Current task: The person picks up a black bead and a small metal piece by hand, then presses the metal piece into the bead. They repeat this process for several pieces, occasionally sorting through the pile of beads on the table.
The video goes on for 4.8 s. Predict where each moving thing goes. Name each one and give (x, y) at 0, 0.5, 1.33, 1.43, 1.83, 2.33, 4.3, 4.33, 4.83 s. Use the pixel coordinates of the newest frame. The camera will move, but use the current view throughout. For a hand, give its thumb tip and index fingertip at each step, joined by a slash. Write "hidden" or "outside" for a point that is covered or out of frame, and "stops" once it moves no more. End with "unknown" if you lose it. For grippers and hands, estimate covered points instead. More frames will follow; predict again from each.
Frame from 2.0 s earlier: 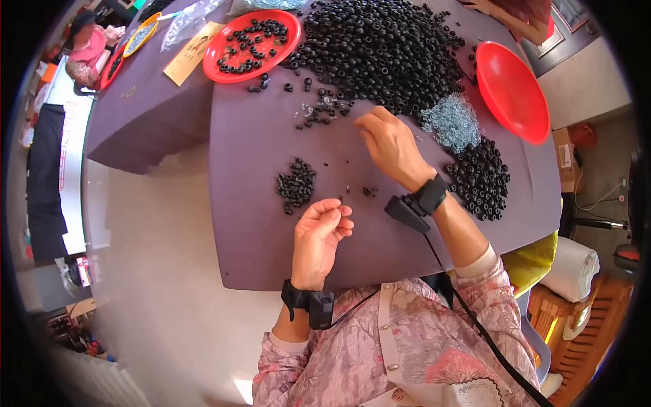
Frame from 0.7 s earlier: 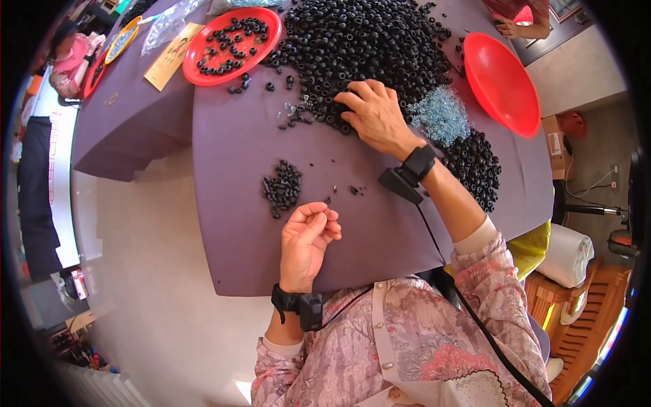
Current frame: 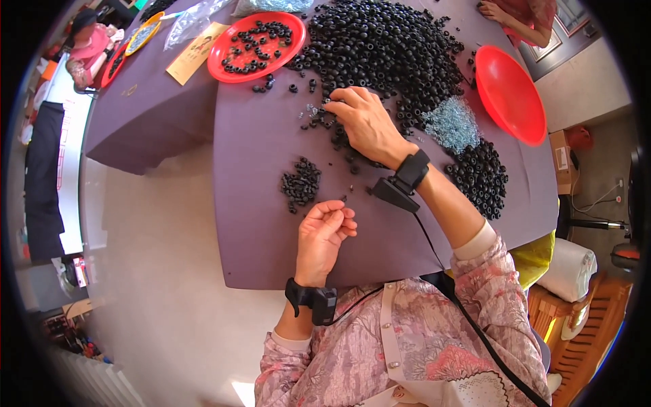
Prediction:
handful of black beads: (351, 137) hidden hidden hidden (381, 153) stops
small metal nut: hidden hidden hidden hidden hidden hidden (398, 219) (396, 220) (382, 226)
right hand: (343, 121)/(328, 108) (320, 127)/(314, 120) (319, 133)/(308, 123) (327, 140)/(317, 134) (405, 136)/(399, 126) (402, 195)/(402, 185) (407, 219)/(405, 209) (405, 223)/(403, 212) (383, 232)/(388, 223)

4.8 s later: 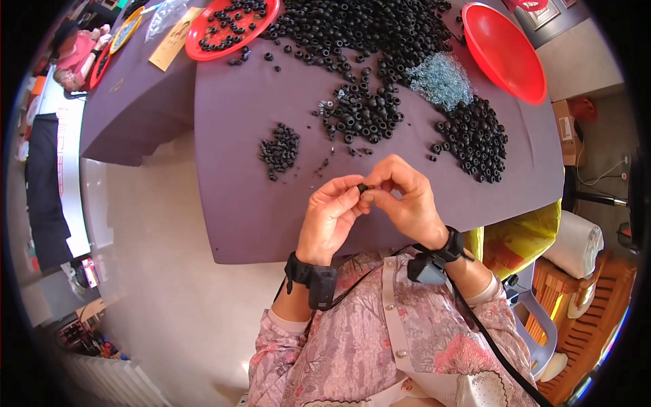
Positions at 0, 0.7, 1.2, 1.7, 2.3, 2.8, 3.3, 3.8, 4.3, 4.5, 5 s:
black bead: (362, 188) (336, 184) (342, 181) (362, 181) (373, 182) (380, 179) (391, 190) (402, 176) hidden hidden hidden
small metal nut: (366, 188) (337, 185) (343, 181) hidden hidden hidden hidden hidden hidden hidden hidden
small black insert: hidden (355, 154) (362, 164) (379, 174) (380, 183) (387, 182) hidden hidden hidden hidden hidden
left hand: (350, 191)/(357, 179) (324, 187)/(327, 172) (331, 184)/(336, 170) (351, 183)/(357, 169) (362, 183)/(367, 170) (369, 178)/(373, 165) (385, 187)/(377, 163) (396, 176)/(389, 155) (349, 174)/(353, 163) (330, 174)/(333, 165) (328, 176)/(333, 164)
right hand: (369, 195)/(372, 185) (365, 159)/(366, 152) (369, 169)/(365, 159) (382, 183)/(384, 171) (388, 186)/(391, 178) (390, 190)/(392, 180) (401, 198)/(386, 184) (410, 184)/(402, 174) (468, 139)/(461, 121) (411, 125)/(403, 111) (345, 129)/(333, 123)

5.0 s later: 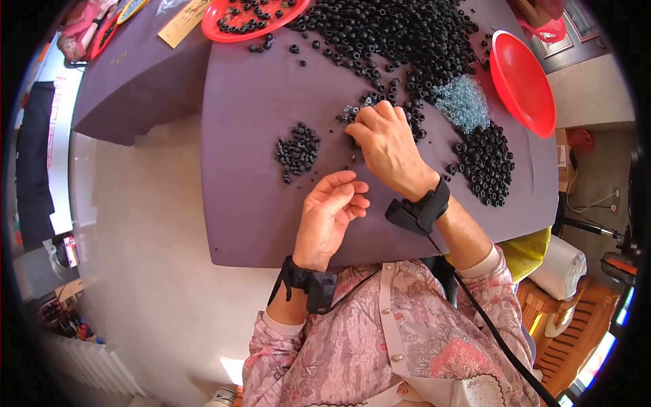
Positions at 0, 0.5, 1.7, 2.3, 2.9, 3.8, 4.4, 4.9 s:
black bead: hidden (350, 181) (373, 193) (378, 207) (353, 194) (388, 200) (400, 201) (401, 214)
small metal nut: hidden hidden (379, 193) (381, 206) (355, 194) hidden hidden hidden
left hand: (346, 185)/(351, 173) (336, 178)/(342, 166) (358, 194)/(366, 182) (369, 206)/(375, 199) (344, 192)/(350, 182) (375, 198)/(379, 190) (388, 196)/(394, 188) (397, 209)/(391, 190)
right hand: (367, 139)/(356, 131) (367, 150)/(360, 141) (389, 193)/(387, 191) (382, 210)/(383, 194) (363, 150)/(354, 143) (398, 208)/(400, 198) (410, 207)/(412, 199) (411, 222)/(399, 207)

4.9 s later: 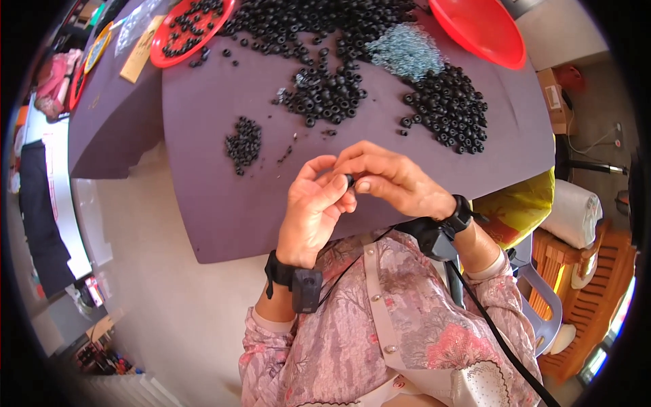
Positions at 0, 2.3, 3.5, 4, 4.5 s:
left hand: (340, 176)/(335, 159) (303, 163)/(309, 152) (307, 168)/(315, 157) (308, 177)/(311, 159) (301, 177)/(305, 161)
right hand: (359, 188)/(341, 174) (323, 124)/(310, 116) (358, 143)/(350, 132) (308, 102)/(303, 98) (289, 88)/(285, 90)

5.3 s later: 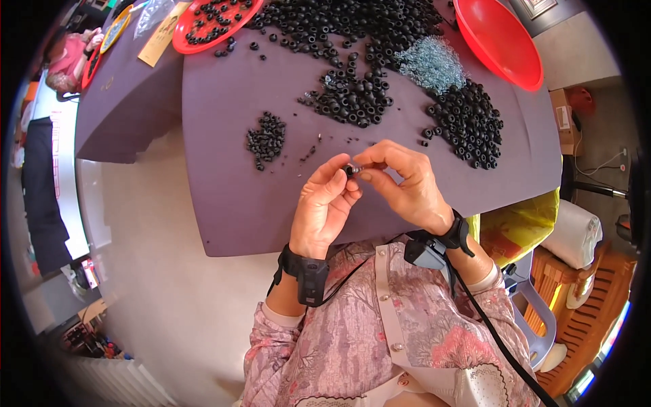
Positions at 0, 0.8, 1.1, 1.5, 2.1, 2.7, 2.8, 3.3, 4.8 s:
black bead: (348, 170) (362, 178) (353, 175) (359, 177) (355, 178) (352, 170) (352, 170) (363, 175) (379, 176)
small black insert: hidden hidden hidden hidden hidden (372, 126) (379, 138) (370, 176) (386, 180)
left hand: (336, 172)/(342, 156) (349, 176)/(359, 166) (344, 171)/(353, 162) (347, 174)/(354, 166) (346, 176)/(352, 169) (341, 169)/(347, 158) (342, 170)/(349, 158) (348, 177)/(354, 166) (365, 176)/(371, 166)
right hand: (367, 173)/(363, 162) (373, 179)/(369, 171) (391, 153)/(387, 144) (373, 181)/(371, 171) (380, 162)/(383, 153) (381, 132)/(381, 126) (389, 142)/(383, 134) (379, 178)/(374, 170) (394, 182)/(394, 175)

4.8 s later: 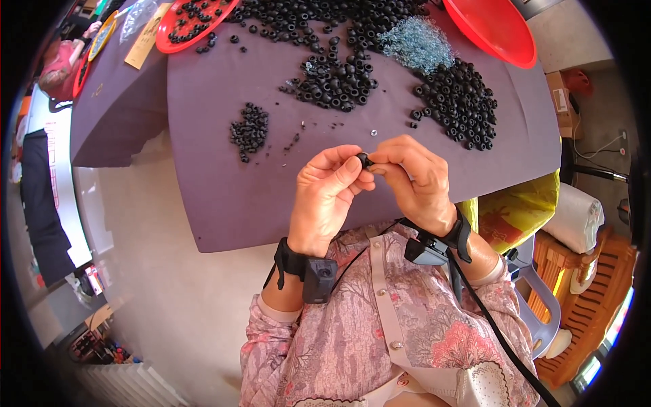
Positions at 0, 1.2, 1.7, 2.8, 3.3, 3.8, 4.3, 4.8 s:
left hand: (348, 160)/(354, 149) (346, 156)/(351, 144) (347, 156)/(351, 146) (355, 159)/(348, 146) (361, 151)/(357, 140) (340, 152)/(344, 145) (332, 152)/(334, 144) (311, 151)/(312, 142)
right hand: (379, 165)/(378, 158) (378, 162)/(376, 156) (376, 162)/(376, 156) (377, 169)/(360, 157) (377, 159)/(369, 153) (461, 97)/(461, 82) (457, 93)/(455, 77) (325, 99)/(318, 90)

